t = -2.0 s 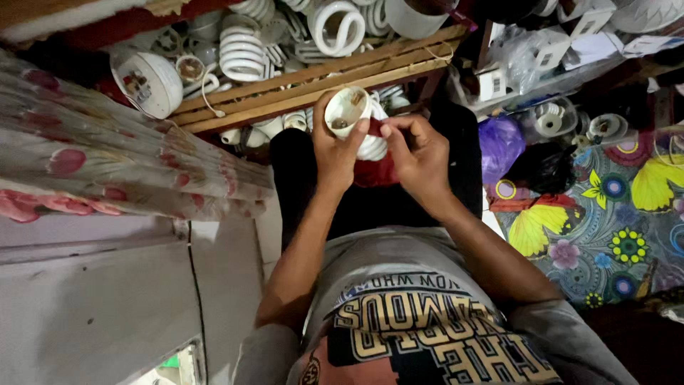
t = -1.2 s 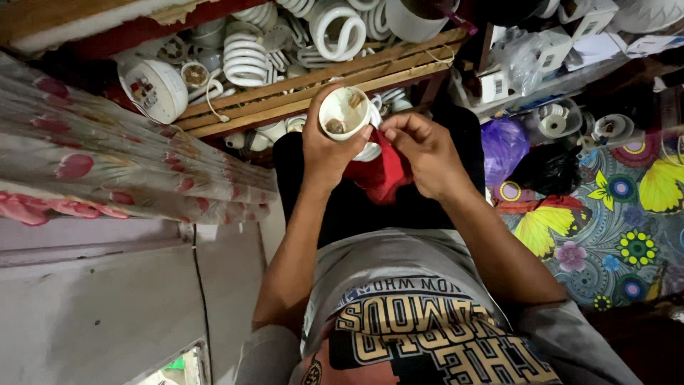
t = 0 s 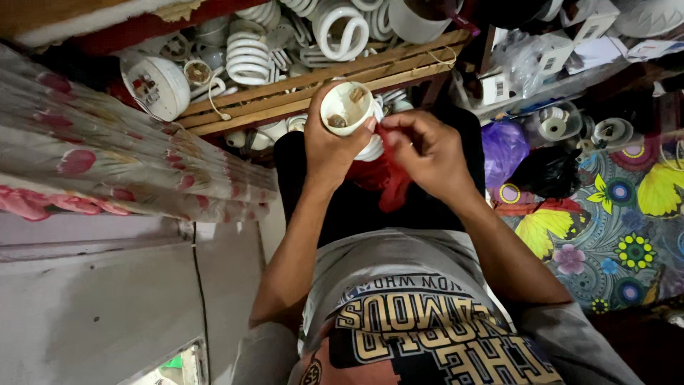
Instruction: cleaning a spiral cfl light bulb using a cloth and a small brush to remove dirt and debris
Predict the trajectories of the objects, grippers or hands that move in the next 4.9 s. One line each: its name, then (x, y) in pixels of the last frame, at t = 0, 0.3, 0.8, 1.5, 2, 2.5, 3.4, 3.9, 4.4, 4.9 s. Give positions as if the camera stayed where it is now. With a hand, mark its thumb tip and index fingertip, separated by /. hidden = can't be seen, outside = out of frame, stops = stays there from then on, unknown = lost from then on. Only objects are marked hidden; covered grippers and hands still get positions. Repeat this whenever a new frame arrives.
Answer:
white spiral CFL bulb: (354, 118) (354, 117) (354, 114) (343, 115) (351, 123) (348, 118) (344, 113) (343, 116) (336, 125) (331, 122)
red cloth: (385, 174) (386, 169) (385, 168) (373, 165) (376, 167) (372, 179) (377, 170) (376, 176) (368, 184) (356, 170)
left hand: (375, 120)/(341, 81) (374, 121)/(339, 81) (375, 125)/(339, 80) (372, 119)/(326, 85) (374, 125)/(337, 92) (359, 120)/(329, 91) (363, 118)/(327, 86) (346, 113)/(335, 92) (344, 118)/(328, 105) (346, 121)/(318, 99)
right hand: (390, 132)/(386, 121) (385, 132)/(387, 122) (391, 118)/(385, 123) (370, 125)/(373, 120) (379, 109)/(376, 96) (386, 122)/(380, 124) (375, 120)/(374, 112) (376, 116)/(372, 115) (372, 142)/(364, 145) (360, 144)/(358, 136)

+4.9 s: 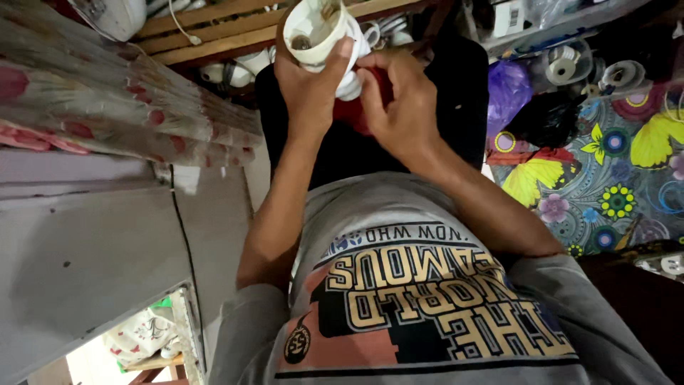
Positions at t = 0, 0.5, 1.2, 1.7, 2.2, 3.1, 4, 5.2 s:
white spiral CFL bulb: (327, 43) (319, 44) (352, 31) (353, 31) (358, 20) (365, 27) (388, 25) (368, 17)
red cloth: (358, 107) (359, 113) (371, 109) (373, 107) (374, 110) (378, 114) (391, 116) (391, 103)
left hand: (346, 41)/(310, 10) (335, 43)/(291, 17) (366, 33)/outside (369, 27)/(340, 6) (384, 28)/(345, 2) (378, 51)/outside (365, 28)/outside outside
right hand: (364, 73)/(362, 62) (364, 75)/(357, 72) (394, 50)/(391, 45) (394, 65)/(388, 64) (389, 83)/(381, 79) (399, 85)/(394, 79) (418, 87)/(415, 84) (404, 81)/(397, 85)

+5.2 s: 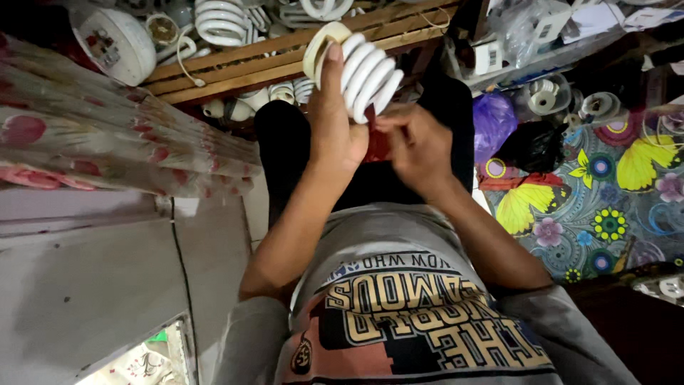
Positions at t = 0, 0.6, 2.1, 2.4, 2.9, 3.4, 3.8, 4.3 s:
white spiral CFL bulb: (355, 71) (362, 70) (352, 76) (346, 78) (356, 87) (355, 92) (351, 88) (345, 77)
left hand: (336, 51)/(351, 40) (347, 61)/(342, 45) (363, 64)/(322, 54) (374, 71)/(310, 60) (382, 88)/(331, 51) (383, 100)/(347, 71) (380, 106)/(334, 62) (386, 100)/(329, 69)
right hand: (388, 122)/(382, 125) (390, 123)/(386, 110) (398, 112)/(398, 111) (401, 107)/(397, 109) (403, 98)/(402, 92) (398, 109)/(398, 104) (397, 89)/(393, 86) (392, 95)/(388, 92)

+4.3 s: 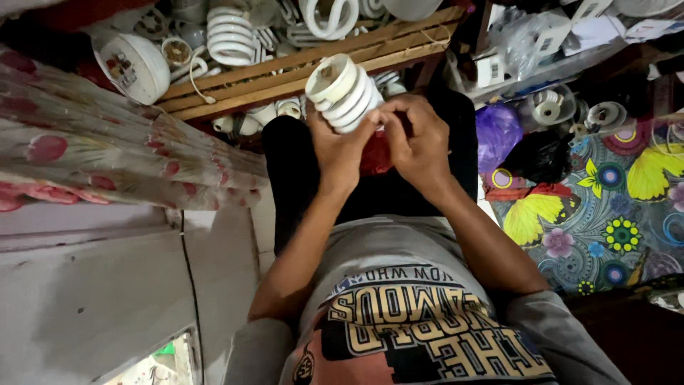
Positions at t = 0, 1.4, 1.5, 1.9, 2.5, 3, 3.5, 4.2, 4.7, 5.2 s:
white spiral CFL bulb: (343, 92) (336, 74) (334, 71) (331, 65) (335, 63) (335, 62) (343, 69) (348, 86) (344, 91) (336, 84)
red cloth: (376, 152) (373, 145) (373, 145) (370, 147) (372, 148) (368, 162) (385, 164) (384, 154) (374, 153) (370, 153)
left hand: (383, 112)/(328, 84) (370, 102)/(333, 68) (367, 97)/(329, 66) (367, 88)/(324, 59) (374, 86)/(327, 56) (370, 82)/(327, 54) (381, 96)/(335, 68) (385, 103)/(327, 59) (370, 120)/(334, 73) (370, 95)/(327, 67)
right hand: (387, 108)/(383, 106) (379, 131)/(382, 111) (369, 146)/(382, 109) (383, 125)/(389, 115) (382, 115)/(391, 107) (393, 110)/(387, 108) (387, 108)/(394, 102) (390, 91)/(394, 89) (382, 94)/(381, 95) (386, 99)/(380, 98)

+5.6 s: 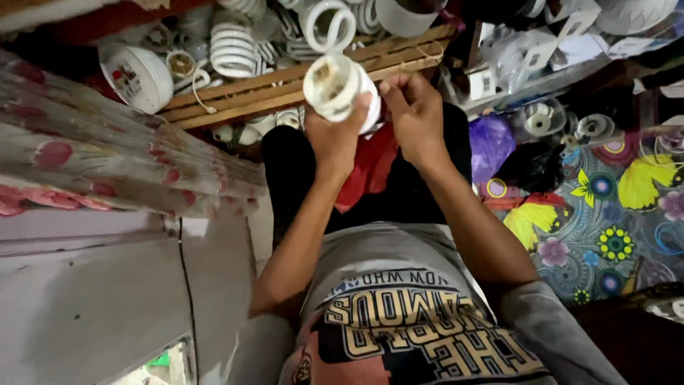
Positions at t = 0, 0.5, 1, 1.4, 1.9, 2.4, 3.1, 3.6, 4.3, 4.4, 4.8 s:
white spiral CFL bulb: (341, 92) (332, 93) (334, 100) (329, 93) (329, 93) (330, 84) (330, 85) (332, 83) (328, 88) (327, 88) (327, 95)
left hand: (374, 94)/(332, 80) (358, 99)/(320, 77) (371, 109)/(321, 86) (359, 96)/(315, 81) (366, 104)/(325, 84) (360, 92)/(329, 74) (370, 105)/(329, 77) (367, 104)/(329, 74) (367, 110)/(314, 78) (368, 110)/(314, 75) (362, 102)/(308, 83)
right hand: (388, 87)/(384, 91) (377, 97)/(372, 98) (379, 95)/(376, 96) (359, 128)/(358, 124) (373, 118)/(374, 110) (386, 118)/(382, 114) (395, 109)/(381, 107) (378, 125)/(377, 122) (371, 122)/(383, 101) (370, 116)/(377, 104) (369, 119)/(376, 115)

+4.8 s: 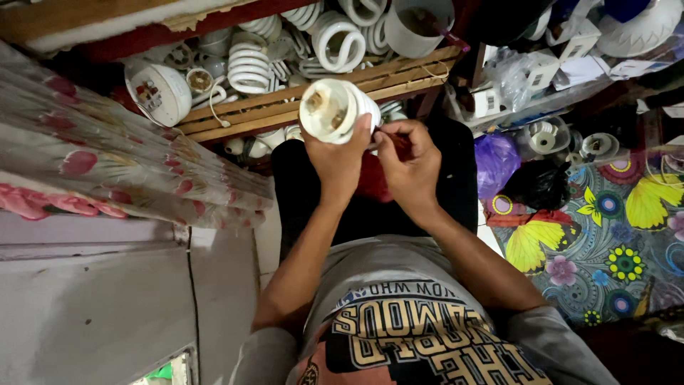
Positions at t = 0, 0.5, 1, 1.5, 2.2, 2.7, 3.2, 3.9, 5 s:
white spiral CFL bulb: (338, 111) (353, 119) (352, 115) (338, 110) (337, 118) (350, 124) (353, 130) (365, 143) (359, 128)
left hand: (371, 118)/(320, 100) (385, 133)/(337, 98) (380, 132)/(337, 100) (366, 112)/(333, 101) (359, 122)/(331, 103) (369, 141)/(342, 109) (366, 140)/(345, 108) (388, 161)/(361, 120) (371, 138)/(348, 108)
right hand: (377, 134)/(385, 131) (388, 113)/(391, 107) (395, 108)/(394, 107) (384, 126)/(379, 133) (379, 126)/(380, 122) (386, 110)/(385, 110) (390, 120)/(391, 115) (396, 123)/(395, 119) (394, 126)/(396, 128)

